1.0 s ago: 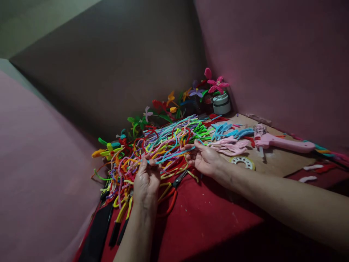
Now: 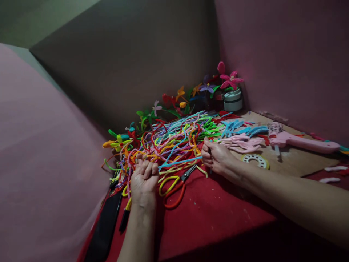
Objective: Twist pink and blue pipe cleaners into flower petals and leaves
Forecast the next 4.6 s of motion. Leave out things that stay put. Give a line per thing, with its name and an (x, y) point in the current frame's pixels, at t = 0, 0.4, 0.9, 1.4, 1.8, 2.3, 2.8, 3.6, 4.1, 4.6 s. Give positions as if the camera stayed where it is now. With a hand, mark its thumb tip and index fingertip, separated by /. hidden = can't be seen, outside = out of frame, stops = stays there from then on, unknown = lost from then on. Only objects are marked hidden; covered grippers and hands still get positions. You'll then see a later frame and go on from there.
light blue pipe cleaner: (181, 162) (179, 161) (174, 182) (181, 199) (181, 204) (191, 199) (190, 198) (191, 199) (193, 199) (192, 195)
left hand: (143, 161)/(141, 158) (137, 165)/(135, 163) (121, 166)/(119, 164) (137, 165)/(135, 162) (142, 172)/(144, 167) (118, 161)/(119, 159) (117, 159)/(118, 161) (113, 160)/(111, 161) (121, 156)/(118, 152) (157, 167)/(158, 164)
right hand: (203, 138)/(207, 149) (206, 135)/(207, 145) (197, 147)/(193, 146) (193, 154)/(190, 156) (193, 156)/(198, 163) (193, 156)/(190, 160) stops

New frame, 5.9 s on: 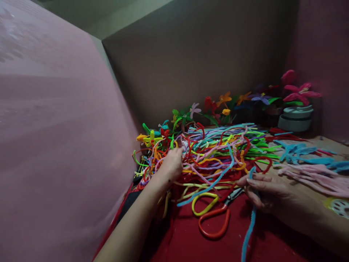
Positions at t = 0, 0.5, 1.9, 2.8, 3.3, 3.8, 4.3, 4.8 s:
light blue pipe cleaner: (252, 220) (254, 217) (252, 217) (203, 171) (202, 141) (242, 144) (230, 172) (254, 187)
light blue pipe cleaner: hidden hidden hidden (177, 125) (175, 124) (188, 113) (182, 132) (215, 167)
tangled pile of multicolored pipe cleaners: (206, 154) hidden (204, 156) (203, 160) (198, 161) (206, 152) stops
right hand: (247, 180)/(240, 184) (247, 182)/(240, 186) (242, 184)/(236, 191) (187, 129)/(189, 128) (180, 106)/(180, 109) (234, 77)/(234, 81) (243, 126)/(251, 127) (261, 136)/(260, 139)

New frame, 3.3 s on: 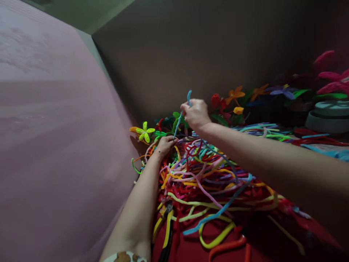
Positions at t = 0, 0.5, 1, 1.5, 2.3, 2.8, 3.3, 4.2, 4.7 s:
light blue pipe cleaner: (210, 148) (274, 165) (247, 189) (294, 228) stops
light blue pipe cleaner: (177, 127) (191, 117) (183, 148) (234, 198) (244, 187) (259, 200) (260, 188) (301, 237) (256, 224)
tangled pile of multicolored pipe cleaners: (204, 169) (215, 163) stops
left hand: (179, 141)/(179, 142) (187, 139)/(187, 121) (190, 146)/(197, 146) (270, 204)/(275, 207) (190, 176)/(199, 171) (191, 177)/(202, 180) (187, 178)/(202, 181) (290, 228)/(272, 201) (209, 185)/(207, 174)
right hand: (182, 106)/(181, 110) (259, 62)/(261, 68) (266, 131)/(278, 132) (299, 149)/(301, 155) (310, 154)/(315, 152) (316, 154)/(330, 159) (313, 154)/(317, 151) (291, 171)/(295, 173) (304, 166)/(313, 158)

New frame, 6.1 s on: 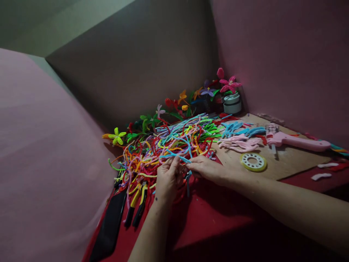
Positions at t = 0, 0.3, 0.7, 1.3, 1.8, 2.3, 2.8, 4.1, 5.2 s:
light blue pipe cleaner: (179, 157) (179, 160) (176, 162) (174, 166) (187, 152) (185, 153) (176, 158) (174, 155) (172, 168)
left hand: (180, 158)/(183, 158) (177, 157)/(180, 163) (172, 157)/(174, 162) (169, 157)/(166, 162) (172, 158)/(171, 159) (180, 161)/(183, 162) (185, 161)/(184, 164) (184, 160)/(182, 169) (160, 154)/(163, 157)
right hand: (187, 167)/(189, 174) (183, 173)/(184, 177) (183, 168)/(184, 175) (183, 175)/(190, 182) (196, 166)/(196, 167) (191, 163)/(192, 168) (186, 166)/(187, 173) (184, 170)/(190, 177) (183, 179)/(190, 184)

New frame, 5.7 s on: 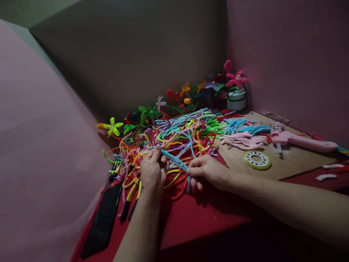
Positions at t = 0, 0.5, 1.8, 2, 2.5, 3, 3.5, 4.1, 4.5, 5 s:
light blue pipe cleaner: (174, 159) (177, 154) (177, 151) (178, 151) (179, 151) (181, 151) (188, 159) (183, 151) (187, 159) (189, 147)
left hand: (163, 144)/(165, 146) (166, 145)/(167, 147) (187, 154)/(185, 155) (189, 157)/(188, 157) (190, 156)/(189, 155) (189, 154)/(187, 161) (185, 160)/(187, 152) (193, 163)/(186, 171) (187, 159)/(184, 158) (192, 157)/(190, 167)
right hand: (185, 172)/(190, 178) (186, 170)/(189, 174) (187, 165)/(187, 170) (188, 164)/(188, 169) (189, 164)/(188, 168) (190, 162)/(189, 165) (192, 161)/(191, 164) (193, 165)/(195, 172) (193, 160)/(190, 165) (196, 162)/(195, 169)

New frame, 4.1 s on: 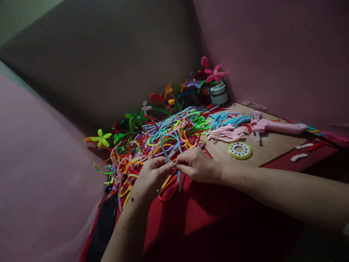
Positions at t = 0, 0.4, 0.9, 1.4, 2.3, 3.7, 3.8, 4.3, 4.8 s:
light blue pipe cleaner: (166, 155) (169, 162) (171, 151) (170, 151) (173, 151) (175, 164) (175, 165) (174, 160) (176, 159)
left hand: (177, 165)/(171, 173) (169, 162)/(167, 161) (174, 160)/(173, 169) (169, 156)/(170, 154) (170, 155)/(169, 163) (171, 157)/(171, 160) (171, 157)/(170, 159) (170, 155)/(170, 157) (174, 153)/(174, 156)
right hand: (178, 166)/(181, 173) (176, 162)/(173, 167) (178, 164)/(179, 171) (177, 156)/(178, 161) (178, 149)/(182, 156) (174, 163)/(175, 170) (173, 166)/(174, 172) (172, 167)/(175, 174) (175, 165)/(179, 172)

